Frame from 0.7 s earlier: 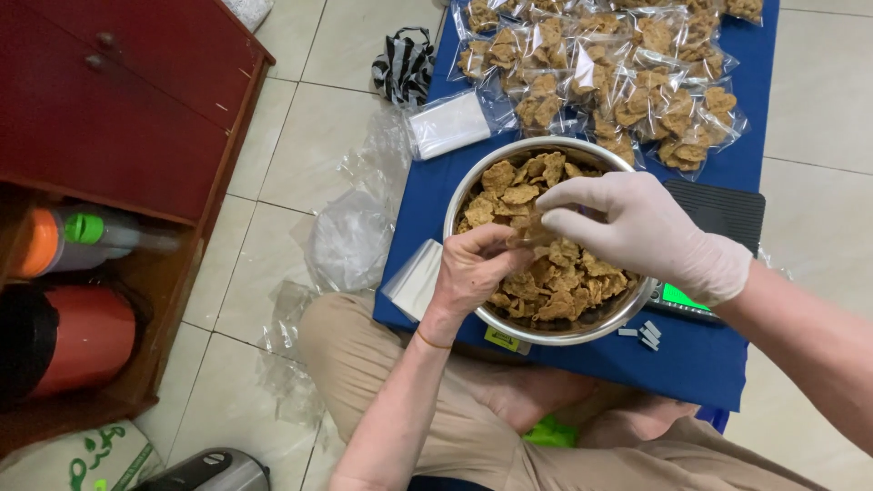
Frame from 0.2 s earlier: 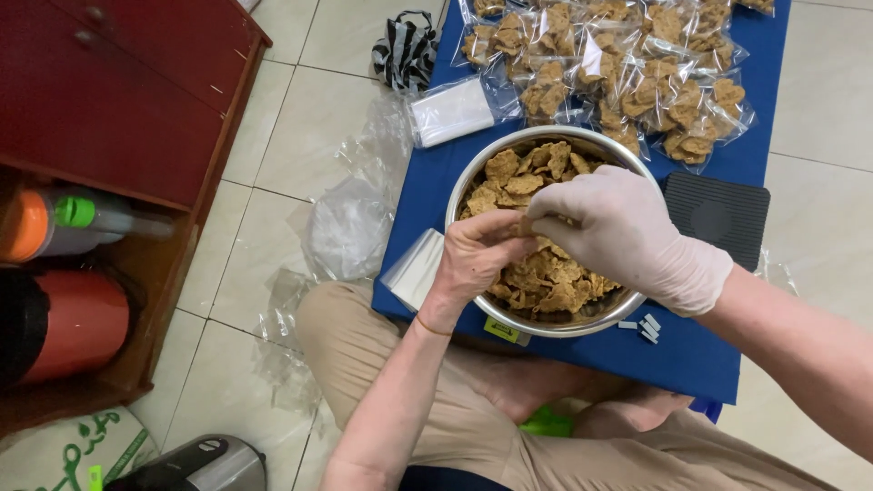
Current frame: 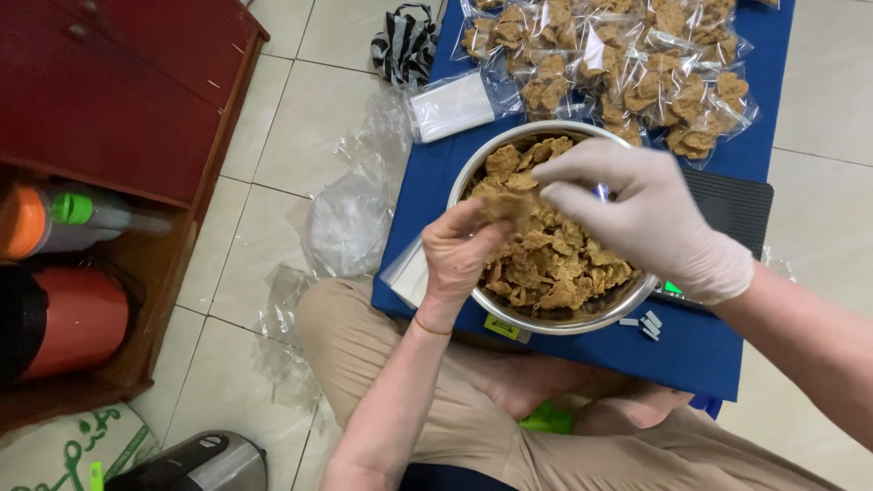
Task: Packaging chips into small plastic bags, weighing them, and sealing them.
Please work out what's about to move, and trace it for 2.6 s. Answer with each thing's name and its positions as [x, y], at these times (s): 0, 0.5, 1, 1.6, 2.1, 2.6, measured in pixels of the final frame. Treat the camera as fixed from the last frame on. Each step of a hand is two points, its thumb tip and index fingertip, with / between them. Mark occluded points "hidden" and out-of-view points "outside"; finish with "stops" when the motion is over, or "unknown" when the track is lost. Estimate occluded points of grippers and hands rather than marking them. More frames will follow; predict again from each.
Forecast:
small clear plastic bag: [505, 215] [492, 210] [500, 213] [511, 218] [513, 225] [524, 233]
golden-brown chip: [506, 205] [489, 202] [499, 205] [510, 214] [510, 221] [519, 222]
golden-brown chip: hidden hidden [557, 180] [525, 193] [526, 212] hidden
left hand: [527, 217]/[515, 193] [498, 223]/[483, 200] [507, 230]/[494, 200] [517, 236]/[507, 206] [520, 242]/[514, 210] [526, 238]/[527, 200]
right hand: [548, 183]/[526, 172] [589, 170]/[574, 178] [560, 181]/[553, 175] [532, 192]/[531, 187] [530, 198]/[520, 192] [538, 203]/[526, 192]

